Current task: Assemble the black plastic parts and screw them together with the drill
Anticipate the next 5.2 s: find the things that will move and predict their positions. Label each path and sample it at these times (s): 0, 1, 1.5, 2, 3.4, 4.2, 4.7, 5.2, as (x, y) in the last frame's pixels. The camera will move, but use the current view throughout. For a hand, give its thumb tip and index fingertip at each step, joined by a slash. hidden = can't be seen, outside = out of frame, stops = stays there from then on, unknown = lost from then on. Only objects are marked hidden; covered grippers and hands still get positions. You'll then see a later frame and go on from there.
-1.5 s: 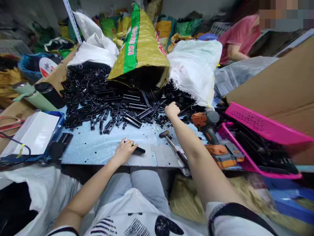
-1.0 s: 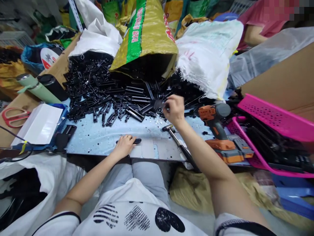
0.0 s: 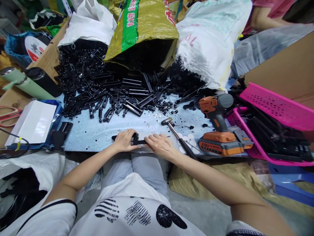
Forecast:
black plastic channel piece: (125, 138) (136, 136) (130, 136) (131, 136) (135, 147) (124, 117) stops
black plastic channel piece: (132, 108) (132, 108) (132, 108) (132, 108) (132, 108) (137, 129) (137, 131) (134, 131)
left hand: (141, 147)/(137, 134) (152, 115)/(153, 113) (117, 130)/(117, 128) (121, 136)/(123, 132) (134, 158)/(133, 135) (120, 125)/(120, 125) (127, 129)/(126, 121) (127, 130)/(128, 121)
right hand: (145, 144)/(147, 141) (199, 116)/(195, 117) (146, 134)/(145, 133) (143, 136)/(142, 133) (130, 130)/(123, 122) (140, 134)/(141, 123) (135, 126)/(133, 119) (134, 136)/(133, 123)

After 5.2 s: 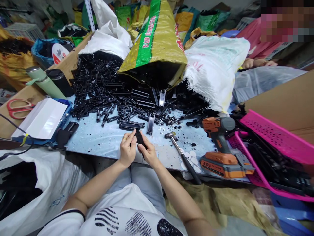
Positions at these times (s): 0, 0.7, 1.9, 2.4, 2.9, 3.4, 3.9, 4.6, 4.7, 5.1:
black plastic channel piece: (140, 140) (132, 147) (130, 145) (130, 144) (129, 145) (136, 146) (143, 147) (138, 145) (139, 146) (141, 147)
black plastic forked arm: hidden (165, 110) (150, 155) (146, 155) (152, 150) (152, 152) (149, 154) (149, 154) (149, 154) (155, 152)
left hand: (134, 138)/(136, 130) (130, 149)/(140, 144) (141, 143)/(142, 137) (137, 147)/(142, 143) (142, 155)/(140, 143) (161, 137)/(163, 131) (150, 129)/(152, 128) (129, 143)/(131, 141) (130, 144)/(131, 141) (146, 151)/(141, 146)
right hand: (139, 145)/(140, 132) (169, 107)/(169, 104) (148, 159)/(147, 153) (146, 158)/(148, 154) (146, 154)/(148, 152) (152, 155)/(154, 152) (183, 139)/(182, 136) (151, 148)/(149, 149) (150, 150)/(148, 148) (153, 156)/(159, 151)

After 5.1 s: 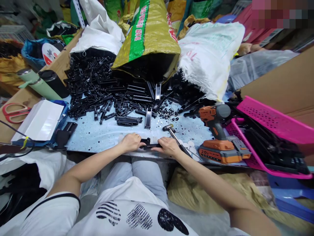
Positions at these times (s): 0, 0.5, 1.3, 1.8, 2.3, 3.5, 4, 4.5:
black plastic channel piece: (140, 141) (153, 183) (127, 124) stops
black plastic forked arm: (154, 146) (162, 185) hidden hidden hidden hidden hidden hidden
black plastic channel piece: (148, 119) (148, 119) (145, 119) (132, 134) (138, 137) (137, 130) (138, 143) (133, 143)
short black plastic link: hidden hidden (106, 113) (124, 136) (126, 134) hidden hidden hidden
left hand: (145, 145)/(139, 140) (143, 188)/(152, 166) (107, 115)/(105, 114) (126, 138)/(127, 134) (130, 134)/(131, 127) (132, 131)/(133, 122) (134, 145)/(141, 139) (131, 145)/(137, 140)
right hand: (152, 149)/(158, 144) (160, 159)/(145, 146) (144, 123)/(142, 116) (134, 140)/(133, 130) (137, 136)/(134, 126) (135, 137)/(136, 125) unknown

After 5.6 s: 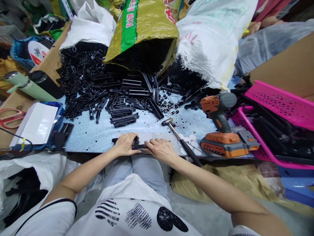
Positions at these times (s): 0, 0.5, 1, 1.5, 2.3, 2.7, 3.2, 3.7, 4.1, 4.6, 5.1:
black plastic channel piece: (126, 140) (130, 139) (132, 140) (134, 141) (128, 142) (129, 142) (130, 144) (129, 199) (120, 132) (115, 129) (115, 129)
black plastic forked arm: (143, 146) (145, 144) (152, 142) (152, 142) (152, 142) (141, 148) (142, 149) hidden hidden hidden hidden
black plastic channel piece: (156, 109) (156, 109) (156, 109) (156, 109) (156, 109) (156, 109) (156, 109) (156, 109) (156, 114) (166, 110) (144, 137)
left hand: (142, 153)/(138, 138) (148, 141)/(147, 131) (169, 110)/(169, 110) (152, 110)/(152, 110) (124, 142)/(120, 134) (142, 149)/(139, 139) (137, 144)/(132, 142) (128, 191)/(143, 169) (130, 135)/(128, 127) (151, 105)/(153, 105) (122, 137)/(122, 133)
right hand: (145, 148)/(147, 144) (149, 146)/(151, 142) (175, 112)/(177, 110) (152, 132)/(152, 130) (143, 144)/(140, 139) (146, 149)/(142, 139) (148, 149)/(154, 140) unknown

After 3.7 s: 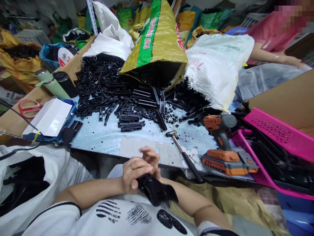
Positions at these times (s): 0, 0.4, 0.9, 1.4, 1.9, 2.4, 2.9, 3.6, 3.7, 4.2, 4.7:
black plastic channel piece: (150, 187) (130, 135) (127, 131) stops
black plastic channel piece: (161, 121) (162, 125) (173, 122) (149, 144) (137, 141) (135, 143) (136, 149) (131, 145) (133, 145) (129, 145) (129, 144)
black plastic forked arm: hidden hidden hidden hidden hidden hidden hidden (155, 142) (156, 135) (147, 153) (148, 150)
left hand: (139, 188)/(152, 171) (136, 141)/(135, 133) (159, 115)/(160, 116) (128, 141)/(128, 137) (130, 141)/(132, 135) (127, 143)/(130, 136) (130, 148)/(138, 145) (132, 146)/(134, 144) (135, 147)/(137, 143) (145, 159)/(141, 144) (145, 157)/(141, 142)

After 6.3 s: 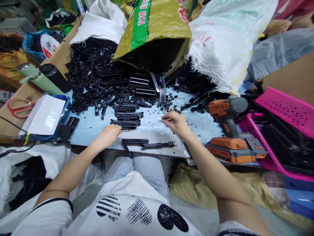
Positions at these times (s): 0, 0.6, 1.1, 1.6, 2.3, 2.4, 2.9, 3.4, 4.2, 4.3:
black plastic channel piece: (129, 117) (129, 117) (129, 117) (129, 117) (129, 117) (129, 117) (129, 117) (121, 110) (122, 113) (122, 113)
black plastic channel piece: (126, 124) (126, 124) (126, 124) (126, 124) (126, 124) (126, 124) (126, 124) (120, 119) stops
black plastic channel piece: (135, 142) (135, 142) (133, 142) (138, 143) (134, 151) (137, 181) (130, 146) (123, 127) (121, 129) (121, 129)
black plastic forked arm: (158, 145) (158, 145) (158, 145) (148, 149) (144, 156) (148, 191) hidden hidden hidden hidden
black plastic channel piece: hidden hidden hidden hidden hidden hidden hidden hidden (147, 113) (149, 123)
left hand: (121, 132)/(119, 133) (124, 141)/(123, 140) (128, 148)/(125, 151) (140, 152)/(139, 140) (138, 149)/(130, 151) (129, 174)/(133, 174) (135, 154)/(136, 141) (131, 132)/(127, 119) (127, 139)/(126, 137) (130, 141)/(129, 140)
right hand: (162, 120)/(162, 118) (146, 143)/(146, 143) (124, 147)/(120, 138) (147, 150)/(151, 138) (148, 159)/(156, 155) (159, 180)/(156, 178) (126, 123)/(125, 117) (122, 109)/(122, 102) (144, 116)/(145, 107) (147, 128)/(148, 123)

